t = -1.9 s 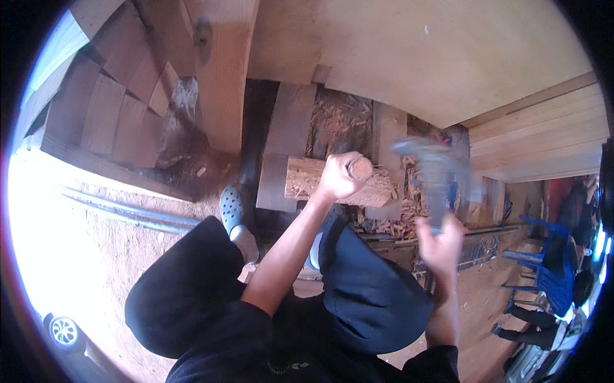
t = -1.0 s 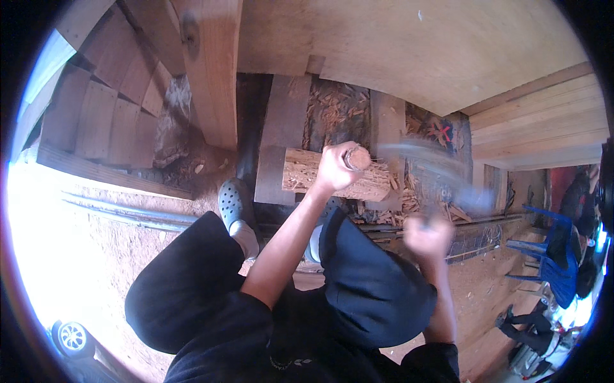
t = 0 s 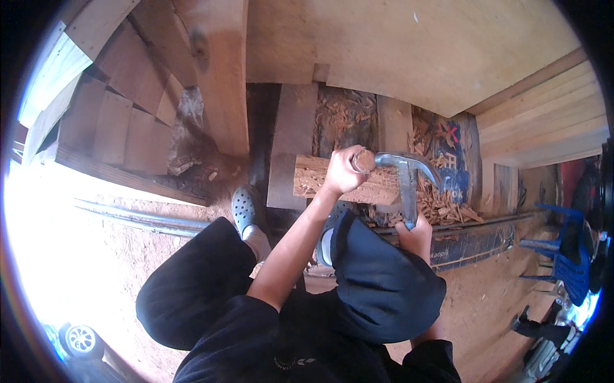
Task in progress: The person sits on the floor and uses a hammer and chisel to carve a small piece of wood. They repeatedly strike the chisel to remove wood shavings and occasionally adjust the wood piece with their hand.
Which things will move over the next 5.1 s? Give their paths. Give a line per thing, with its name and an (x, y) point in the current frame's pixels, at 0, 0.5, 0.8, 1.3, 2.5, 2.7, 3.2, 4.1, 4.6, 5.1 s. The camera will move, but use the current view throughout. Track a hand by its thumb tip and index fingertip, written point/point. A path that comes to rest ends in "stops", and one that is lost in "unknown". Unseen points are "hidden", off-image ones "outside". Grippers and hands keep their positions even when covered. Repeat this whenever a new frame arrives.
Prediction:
claw hammer: (408, 187) (389, 203) (388, 204) (387, 212) (426, 207) (417, 199) (492, 235) (476, 216) (480, 209) (417, 196)
wooden-handled chisel: (361, 162) (359, 163) (357, 165) (373, 174) (386, 175) stops
left hand: (369, 172)/(365, 158) (368, 173)/(364, 161) (368, 172)/(363, 160) (378, 175)/(376, 164) (389, 176)/(388, 168) stops
right hand: (400, 222)/(404, 213) (382, 235)/(389, 228) (382, 236)/(385, 233) (380, 242)/(384, 238) (408, 233)/(407, 231) (407, 225)/(405, 220) (494, 245)/(488, 229) (457, 225)/(450, 217) (464, 225)/(454, 217) (418, 222)/(411, 217)

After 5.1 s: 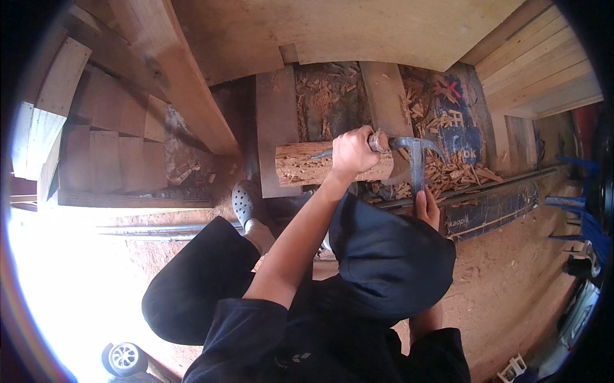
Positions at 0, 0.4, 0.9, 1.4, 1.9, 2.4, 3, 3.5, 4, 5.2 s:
claw hammer: (416, 163) (393, 174) (392, 178) (390, 175) (394, 170) (394, 171) (392, 172) (390, 170) stops
wooden-handled chisel: (372, 143) (373, 144) (372, 147) (288, 141) (306, 123) (291, 134) (285, 133) (295, 132) (278, 125) (319, 134)
left hand: (375, 143)/(371, 137) (377, 144)/(374, 139) (377, 150)/(372, 138) (309, 154)/(300, 140) (324, 135)/(316, 126) (312, 143)/(303, 131) (307, 142)/(297, 128) (314, 140)/(305, 126) (301, 125)/(293, 117) (339, 141)/(333, 130)
right hand: (421, 192)/(414, 187) (395, 202)/(405, 190) (392, 202)/(405, 181) (392, 201)/(405, 181) (396, 196)/(410, 181) (395, 198)/(409, 183) (392, 197)/(407, 180) (390, 194)/(403, 176) stops

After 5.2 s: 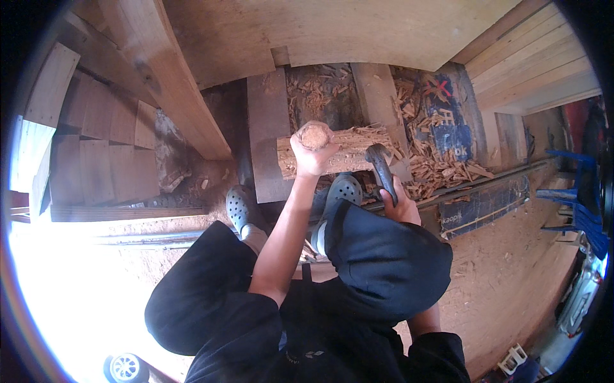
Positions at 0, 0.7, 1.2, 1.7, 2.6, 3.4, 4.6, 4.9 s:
claw hammer: (382, 170) (414, 159) (392, 156) (438, 162) (530, 188) (395, 161) (390, 172) (385, 169)
wooden-handled chisel: (315, 138) (339, 139) (344, 141) (348, 142) (348, 142) (347, 143) (368, 154) (285, 147)
left hand: (335, 144)/(329, 134) (352, 149)/(349, 136) (359, 149)/(353, 137) (359, 145)/(354, 136) (357, 149)/(354, 138) (362, 158)/(356, 140) (378, 157)/(372, 146) (314, 138)/(298, 139)
right hand: (383, 190)/(395, 175) (410, 200)/(424, 169) (418, 209)/(427, 172) (427, 213)/(441, 175) (459, 229)/(476, 189) (399, 194)/(404, 177) (392, 194)/(399, 179) (388, 195)/(397, 177)

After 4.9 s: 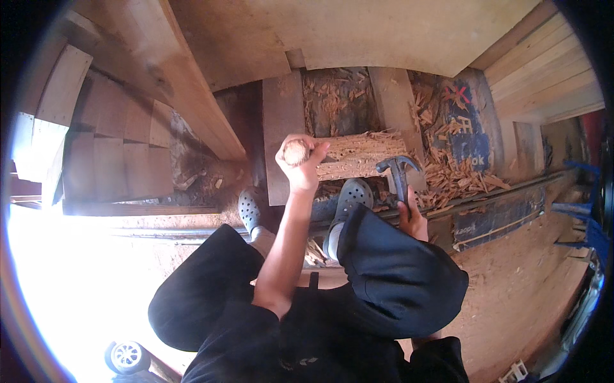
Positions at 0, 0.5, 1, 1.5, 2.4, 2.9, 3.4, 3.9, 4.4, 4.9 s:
claw hammer: (399, 177) (399, 177) (399, 177) (400, 180) (422, 187) (422, 187) (421, 182) (559, 281) (555, 261) (550, 254)
wooden-handled chisel: (296, 152) (283, 146) (329, 140) (363, 151) (381, 154) (382, 154) (384, 150) (392, 152) stops
left hand: (326, 144)/(309, 144) (309, 132)/(292, 134) (357, 137)/(343, 134) (386, 158)/(377, 149) (398, 165)/(396, 151) (399, 163)/(396, 150) (400, 159)/(396, 146) stops
right hand: (400, 204)/(411, 186) (401, 204)/(410, 186) (401, 204)/(411, 186) (400, 204)/(410, 187) (418, 224)/(438, 191) (411, 227)/(421, 211) (407, 216)/(417, 208) (513, 252)/(510, 234) (525, 257)/(518, 246) (495, 241)/(505, 220)

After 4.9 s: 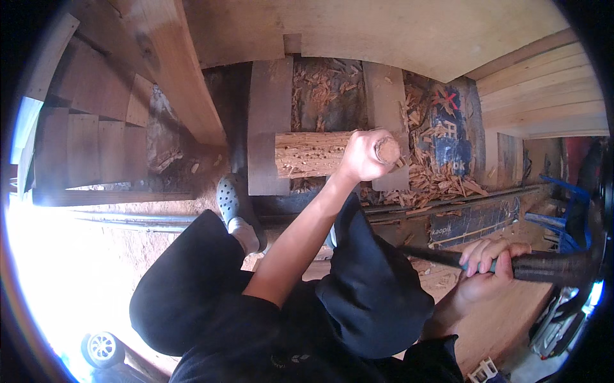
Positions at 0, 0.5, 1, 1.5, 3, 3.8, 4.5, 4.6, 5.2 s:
claw hammer: (532, 267) (532, 267) (420, 179) (398, 179) (429, 193) (430, 196) (504, 260) (434, 197) (432, 191)
wooden-handled chisel: (385, 150) (385, 150) (381, 149) (382, 152) (405, 162) (399, 165) (401, 163) stops
left hand: (393, 158)/(389, 146) (393, 159)/(390, 146) (392, 160)/(390, 144) (390, 160)/(389, 146) (409, 163)/(409, 157) (403, 173)/(404, 162) (401, 167)/(404, 157) (401, 169)/(403, 159) (404, 163)/(403, 156)
right hand: (483, 251)/(494, 233) (478, 262)/(490, 240) (406, 220)/(409, 205) (394, 210)/(398, 206) (419, 217)/(414, 215) (411, 221)/(412, 214) (486, 242)/(476, 245) (435, 229)/(437, 224) (439, 217)/(432, 218)

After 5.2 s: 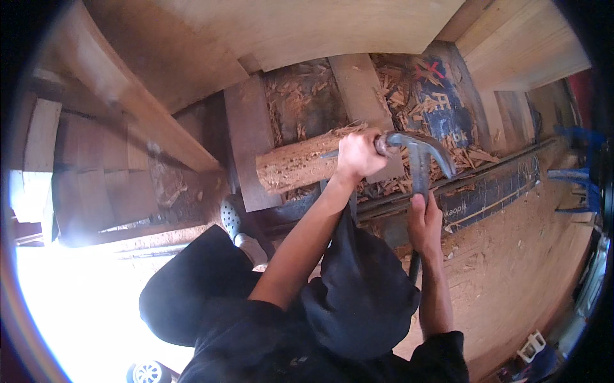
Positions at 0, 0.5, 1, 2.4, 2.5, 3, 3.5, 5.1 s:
claw hammer: (419, 170) (471, 189) (503, 221) (379, 165) (380, 165) (379, 167) (389, 193) (548, 224)
wooden-handled chisel: (379, 146) (380, 145) (380, 144) (325, 155) (289, 153) (284, 145) (385, 170) (365, 148)
left hand: (382, 149)/(381, 141) (382, 149)/(381, 141) (381, 148)/(380, 141) (340, 171)/(335, 155) (310, 173)/(305, 158) (309, 162)/(302, 147) (381, 181)/(385, 170) (368, 158)/(365, 139)
right hand: (432, 198)/(427, 200) (455, 208)/(449, 204) (506, 216)/(481, 209) (378, 185)/(390, 192) (377, 185)/(389, 192) (376, 186)/(389, 194) (378, 189)/(387, 185) (523, 260)/(515, 211)

